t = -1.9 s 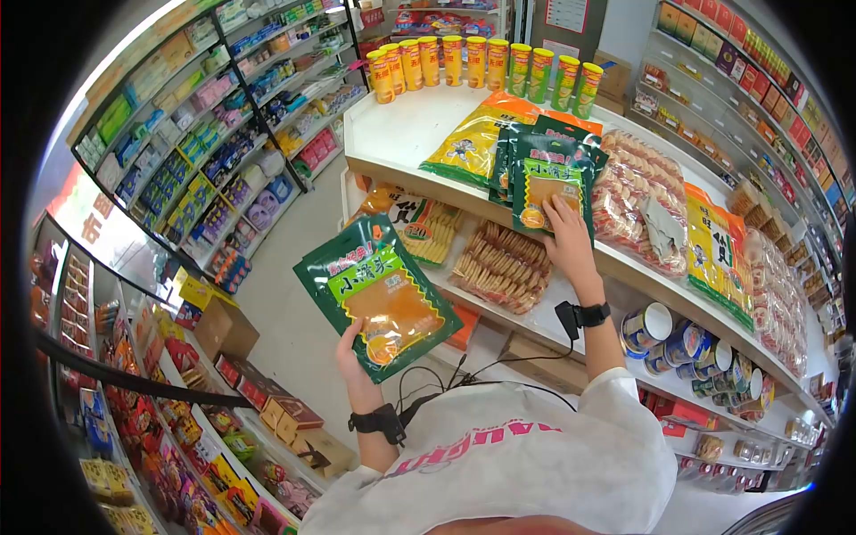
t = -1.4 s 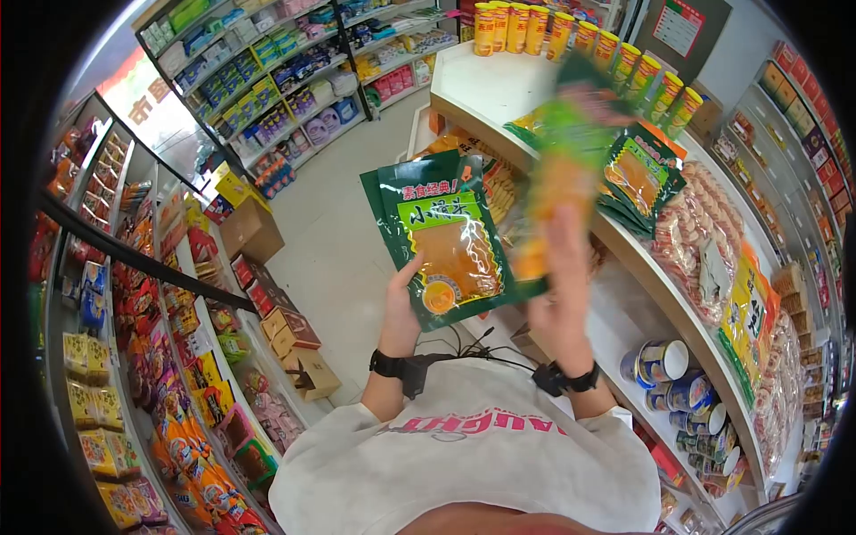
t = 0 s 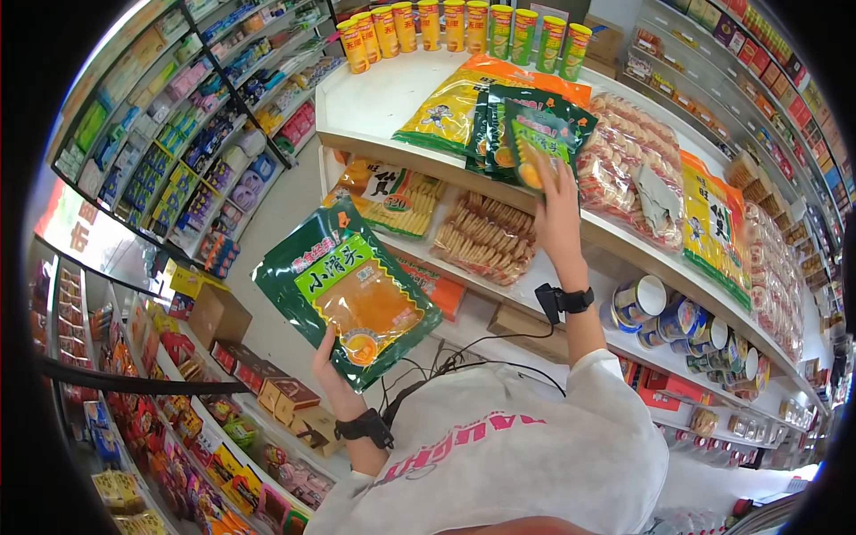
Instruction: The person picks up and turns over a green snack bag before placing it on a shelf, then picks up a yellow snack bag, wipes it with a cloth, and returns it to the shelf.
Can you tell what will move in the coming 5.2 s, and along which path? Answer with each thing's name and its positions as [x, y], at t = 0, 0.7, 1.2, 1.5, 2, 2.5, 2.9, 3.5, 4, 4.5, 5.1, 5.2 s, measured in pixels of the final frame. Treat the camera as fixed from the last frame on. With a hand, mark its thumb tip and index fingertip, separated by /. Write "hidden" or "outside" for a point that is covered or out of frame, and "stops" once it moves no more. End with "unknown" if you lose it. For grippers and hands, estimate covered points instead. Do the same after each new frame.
stack of green snack bags: [341, 294] [345, 301] [355, 295] [354, 292] [380, 282] [383, 279] [378, 283] [366, 280] [362, 290] [375, 276] [372, 281] [368, 281]
green snack bag: [542, 144] [343, 304] [359, 298] [350, 300] [376, 291] hidden hidden hidden hidden hidden hidden hidden
green snack bag: hidden [521, 134] [521, 134] [519, 148] [580, 142] [374, 287] [367, 291] [368, 287] hidden hidden hidden hidden
green snack bag: hidden hidden hidden hidden [520, 144] [520, 144] [524, 143] [582, 120] [354, 305] [371, 283] [364, 287] [359, 288]
green snack bag: hidden hidden hidden hidden hidden hidden hidden [515, 133] [515, 133] [515, 133] [511, 140] [521, 150]
left hand: [329, 328]/[332, 313] [318, 340]/[332, 320] [332, 327]/[341, 313] [330, 330]/[340, 313] [372, 311]/[374, 290] [347, 305]/[366, 280] [355, 319]/[365, 302] [357, 310]/[365, 292] [339, 332]/[361, 310] [382, 318]/[373, 293] [364, 314]/[366, 297] [361, 311]/[366, 295]
right hand: [542, 199]/[544, 165] [394, 369]/[348, 333] [452, 184]/[472, 130] [500, 199]/[516, 156] [518, 225]/[543, 186] [404, 369]/[385, 309] [499, 187]/[529, 142] [553, 198]/[567, 176] [404, 331]/[397, 271] [415, 304]/[418, 258] [507, 193]/[521, 151] [518, 203]/[526, 167]

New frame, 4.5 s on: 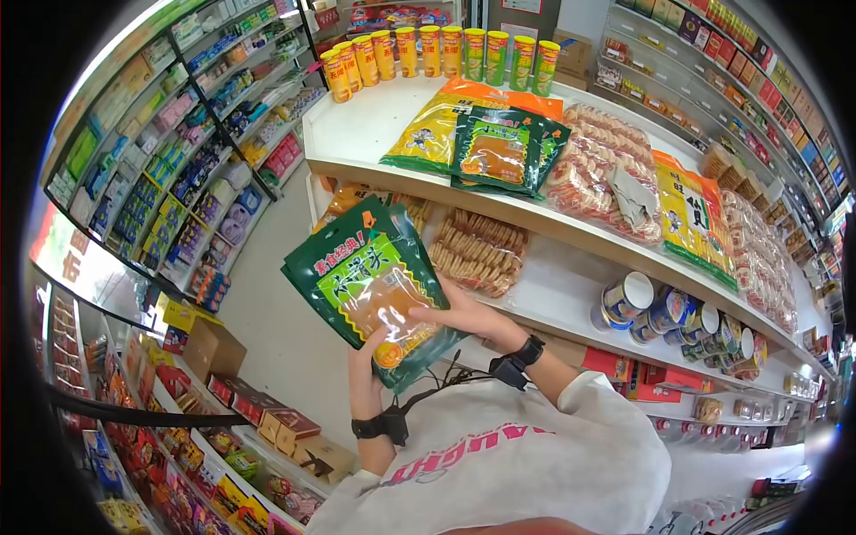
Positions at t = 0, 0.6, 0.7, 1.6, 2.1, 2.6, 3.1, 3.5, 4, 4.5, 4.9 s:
stack of green snack bags: [374, 290] [371, 296] [368, 297] [372, 299] [369, 305] [347, 321] [328, 333] [298, 363] [302, 376] [322, 406] [386, 491]
green snack bag: [498, 148] [492, 157] [501, 165] [380, 302] [375, 309] [347, 329] hidden hidden hidden hidden hidden
green snack bag: hidden hidden hidden [480, 160] [480, 160] [479, 165] [308, 328] [285, 380] [293, 396] [325, 421] [392, 507]
left hand: [384, 330]/[373, 308] [367, 327]/[366, 312] [362, 325]/[366, 311] [362, 328]/[378, 312] [363, 331]/[370, 316] [333, 353]/[340, 334] [303, 356]/[323, 328] [304, 388]/[314, 369] [304, 403]/[291, 384] [336, 424]/[320, 416] [393, 506]/[383, 495]
right hand: [415, 312]/[414, 271] [491, 206]/[501, 165] [502, 214]/[508, 180] [430, 316]/[433, 257] [421, 310]/[417, 297] [483, 203]/[482, 174] [403, 336]/[350, 321] [343, 389]/[327, 331] [335, 373]/[337, 348] [352, 388]/[345, 373] [383, 465]/[376, 453]

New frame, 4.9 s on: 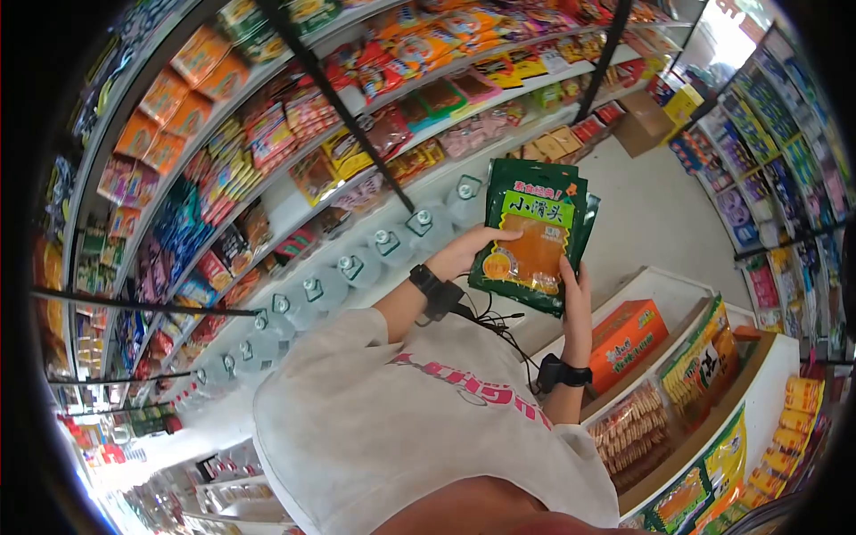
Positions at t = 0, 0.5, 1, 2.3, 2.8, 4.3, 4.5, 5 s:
stack of green snack bags: [532, 237] [375, 208] [308, 223] [282, 204] stops
green snack bag: [531, 238] [372, 211] [305, 224] [281, 204] stops
left hand: [519, 233]/[528, 230] [371, 211]/[383, 209] [307, 225]/[316, 223] [271, 211]/[271, 203] [271, 219]/[267, 213] [272, 200]/[275, 192] [273, 205]/[276, 200] [273, 209]/[277, 196]
right hand: [566, 258]/[566, 254] [420, 241]/[431, 241] [335, 276]/[344, 272] [284, 202]/[291, 208] [289, 196]/[294, 202] [285, 207]/[299, 192] stops

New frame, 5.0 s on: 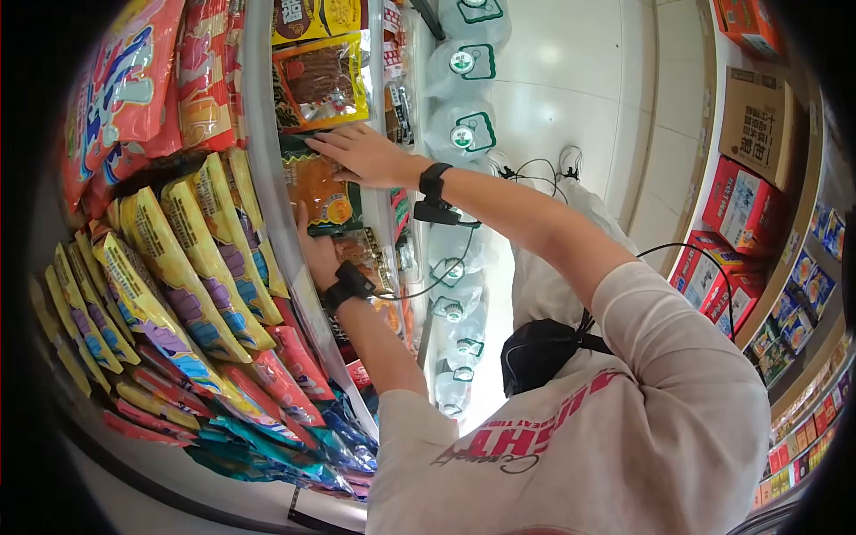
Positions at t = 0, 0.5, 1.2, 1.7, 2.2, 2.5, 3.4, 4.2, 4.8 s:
left hand: [321, 216]/[297, 197] [309, 187]/[294, 205] [390, 180]/[362, 173] [380, 171]/[351, 173] [396, 178]/[378, 183] [395, 177]/[393, 183] outside unknown
right hand: [337, 178]/[312, 144] [374, 204]/[350, 179] [442, 162]/[419, 146] [737, 188]/[732, 179] [791, 240]/[785, 224] [807, 230]/[802, 214] [836, 172]/[832, 161] unknown

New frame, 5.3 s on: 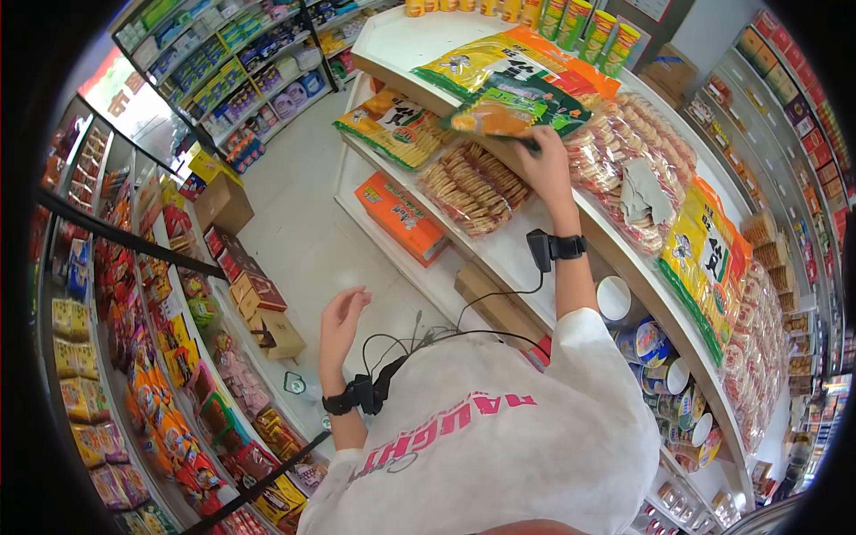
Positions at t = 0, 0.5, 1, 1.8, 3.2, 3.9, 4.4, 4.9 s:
green snack bag: [499, 112] [510, 120] [499, 129] [282, 341] [220, 501] hidden hidden hidden
green snack bag: [558, 110] [558, 110] [558, 110] [558, 110] [237, 468] [246, 391] [288, 444] outside
left hand: [359, 296]/[364, 289] [351, 299]/[363, 294] [347, 303]/[358, 299] [248, 368]/[256, 345] [251, 484]/[244, 460] [287, 434]/[281, 429] [337, 462]/[325, 459] outside
right hand: [520, 145]/[524, 138] [534, 150]/[540, 142] [519, 167]/[524, 157] [388, 255]/[372, 211] [294, 465]/[258, 468] [303, 390]/[288, 374] [321, 417]/[316, 406] outside/[356, 530]

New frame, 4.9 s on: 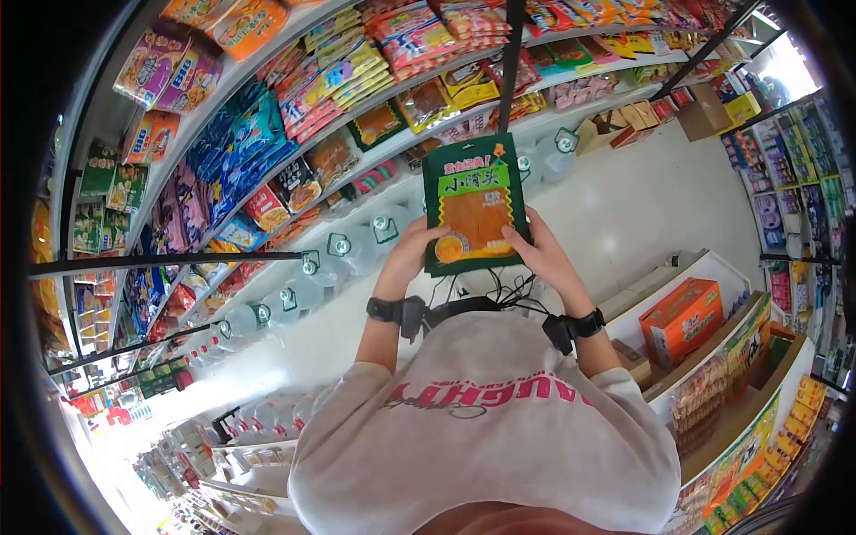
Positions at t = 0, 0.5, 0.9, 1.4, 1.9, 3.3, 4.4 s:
green snack bag: [475, 205] [409, 152] [383, 130] [378, 132] [378, 130] [387, 138] hidden
grey cloth: [666, 524] [666, 524] [666, 524] [666, 524] [666, 524] [666, 524] [589, 249]
left hand: [449, 228]/[456, 217] [394, 175]/[393, 164] [368, 148]/[369, 137] [369, 137]/[359, 134] [389, 168]/[381, 154] [409, 197]/[405, 205] [516, 188]/[537, 160]
right hand: [508, 231]/[512, 210] [475, 183]/[468, 183] [426, 177]/[427, 174] [385, 159]/[390, 139] [397, 141]/[401, 132] [675, 509]/[676, 519] [623, 287]/[631, 266]

